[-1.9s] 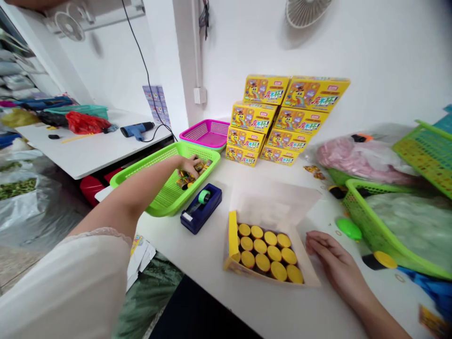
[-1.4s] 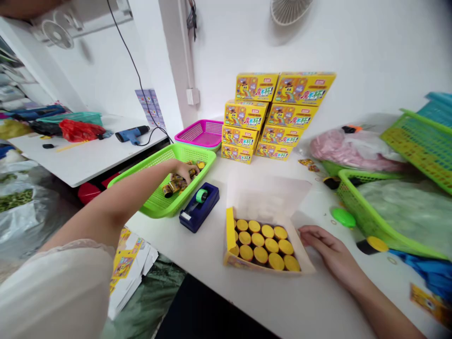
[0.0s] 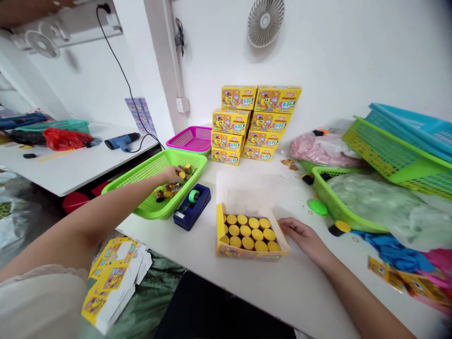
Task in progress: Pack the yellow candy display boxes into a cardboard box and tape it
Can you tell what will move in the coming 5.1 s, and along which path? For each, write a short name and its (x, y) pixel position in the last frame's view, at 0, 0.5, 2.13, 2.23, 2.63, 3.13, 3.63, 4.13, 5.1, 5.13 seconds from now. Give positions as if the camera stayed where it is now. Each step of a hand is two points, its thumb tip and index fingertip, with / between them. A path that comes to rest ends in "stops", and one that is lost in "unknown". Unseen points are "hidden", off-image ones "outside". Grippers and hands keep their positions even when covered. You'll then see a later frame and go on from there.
bunch of yellow-lidded candy jars: (181, 174) (196, 194) (181, 186) (189, 190) (204, 201) (227, 221) (236, 213) (221, 205) (247, 213) (248, 213)
left hand: (183, 181)/(184, 176) (194, 189)/(194, 173) (199, 194)/(192, 183) (204, 199)/(197, 188) (217, 212)/(214, 200) (238, 240)/(242, 222) (243, 229)/(225, 193) (233, 212)/(213, 184) (243, 218)/(228, 196) (241, 218)/(228, 198)
right hand: (280, 224)/(276, 225) (285, 220)/(283, 210) (236, 214)/(231, 205) (233, 214)/(223, 205) (234, 214)/(231, 215) (231, 203)/(229, 199) (248, 218)/(231, 198) (260, 218)/(245, 212) (270, 224)/(265, 213) (271, 226)/(265, 215)

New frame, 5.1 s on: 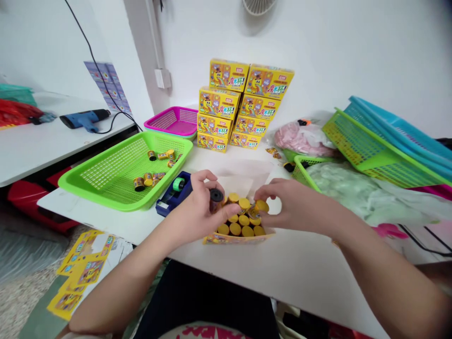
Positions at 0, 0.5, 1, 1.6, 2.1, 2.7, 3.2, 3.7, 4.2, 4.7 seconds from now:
bunch of yellow-lidded candy jars: (148, 180) (148, 180) (148, 180) (148, 180) (150, 178) (200, 179) (251, 192) (245, 203) (239, 209) (251, 208)
left hand: (232, 207)/(219, 187) (227, 204)/(224, 191) (219, 216)/(230, 206) (143, 192)/(152, 159) (159, 192)/(171, 171) (204, 207)/(207, 155) (256, 223)/(255, 168) (238, 209)/(239, 191) (227, 221)/(234, 201) (251, 220)/(247, 208)
right hand: (260, 213)/(254, 202) (253, 201)/(253, 206) (251, 191)/(261, 186) (276, 199)/(263, 193) (280, 201)/(275, 198) (262, 203)/(260, 183) (251, 190)/(255, 179) (256, 211)/(255, 196) (244, 209)/(247, 206) (268, 223)/(273, 199)

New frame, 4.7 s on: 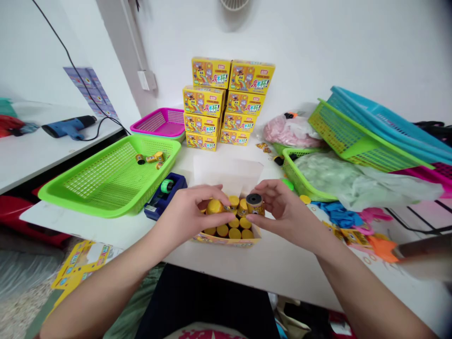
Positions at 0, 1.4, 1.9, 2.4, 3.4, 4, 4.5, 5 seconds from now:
bunch of yellow-lidded candy jars: (234, 204) (226, 211) (226, 211) (226, 211) (226, 211) (226, 211) (226, 211) hidden
bunch of yellow-lidded candy jars: (151, 159) (151, 159) (161, 159) (165, 158) (147, 147) (198, 208) (198, 226) (203, 211)
left hand: (233, 216)/(229, 205) (150, 164)/(151, 141) (156, 174)/(163, 151) (161, 174)/(172, 154) (154, 151)/(163, 137) (198, 194)/(211, 186) (200, 207)/(215, 202) (202, 198)/(202, 194)
right hand: (249, 217)/(255, 193) (249, 227)/(240, 222) unknown

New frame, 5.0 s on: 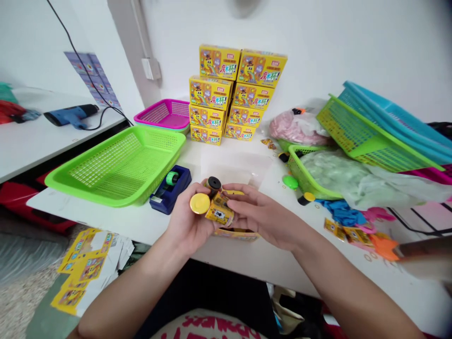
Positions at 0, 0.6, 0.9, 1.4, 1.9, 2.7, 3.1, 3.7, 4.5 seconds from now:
bunch of yellow-lidded candy jars: (213, 202) (215, 192) (213, 193) (198, 186) (202, 185) (202, 197) (212, 206) (213, 209) (223, 213)
left hand: (211, 190)/(211, 186) (212, 185)/(204, 177) (207, 184)/(198, 182) (184, 165)/(176, 163) (195, 162)/(181, 158) (210, 179)/(210, 179) (215, 184)/(216, 177) (207, 229)/(199, 207) (217, 217)/(218, 202)
right hand: (227, 199)/(222, 189) (228, 186)/(230, 176) (226, 198)/(233, 187) (222, 201)/(219, 184) (229, 207)/(208, 196) (230, 220)/(226, 200) (221, 191)/(224, 178) (224, 208)/(231, 196) (229, 227)/(233, 209)

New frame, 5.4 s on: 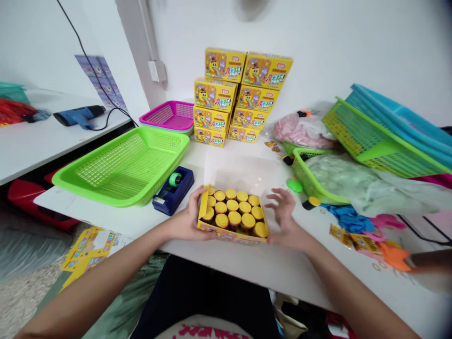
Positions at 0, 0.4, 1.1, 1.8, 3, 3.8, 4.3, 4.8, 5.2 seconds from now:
yellow candy display box: (233, 215) (250, 203) (247, 206) (250, 209) (254, 203) (253, 207) (253, 213) (256, 218) (256, 222)
left hand: (215, 239)/(208, 189) (229, 225)/(226, 186) (223, 224)/(220, 197) (227, 241)/(230, 211) (237, 217)/(231, 207) (226, 233)/(236, 212) (231, 227)/(240, 213) (229, 226)/(226, 222) (172, 206)/(151, 193)
right hand: (261, 242)/(273, 190) (266, 229)/(281, 200) (270, 237)/(274, 208) (269, 248)/(267, 213) (274, 226)/(275, 211) (279, 237)/(274, 220) (259, 231)/(264, 219) (263, 228)/(266, 225) (266, 228)/(269, 225)

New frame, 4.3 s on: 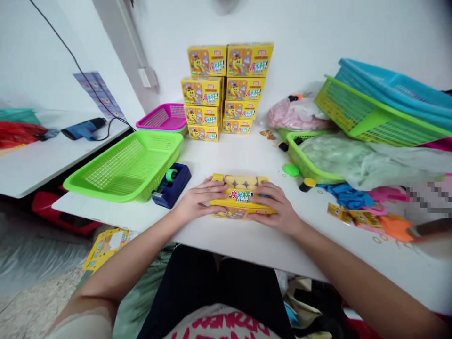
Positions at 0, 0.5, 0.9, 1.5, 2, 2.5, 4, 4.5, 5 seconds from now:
yellow candy display box: (240, 195) (243, 201) (243, 205) stops
blue tape dispenser: (172, 185) (172, 185) (173, 185) (174, 183) (176, 189) (184, 206) (177, 217) stops
left hand: (223, 212)/(229, 197) (218, 209)/(217, 206) (170, 199)/(150, 189) (171, 202)/(158, 193) (156, 193)/(157, 199) (153, 201)/(151, 205) (172, 237)/(173, 225) (240, 229)/(219, 216) (247, 212)/(224, 220)
right hand: (251, 213)/(252, 201) (254, 210)/(253, 205) (257, 210)/(255, 205) (257, 211)/(256, 204) (257, 211)/(254, 204) (258, 211)/(255, 204) (254, 215)/(250, 205) (244, 221)/(241, 222) (247, 206)/(246, 205)

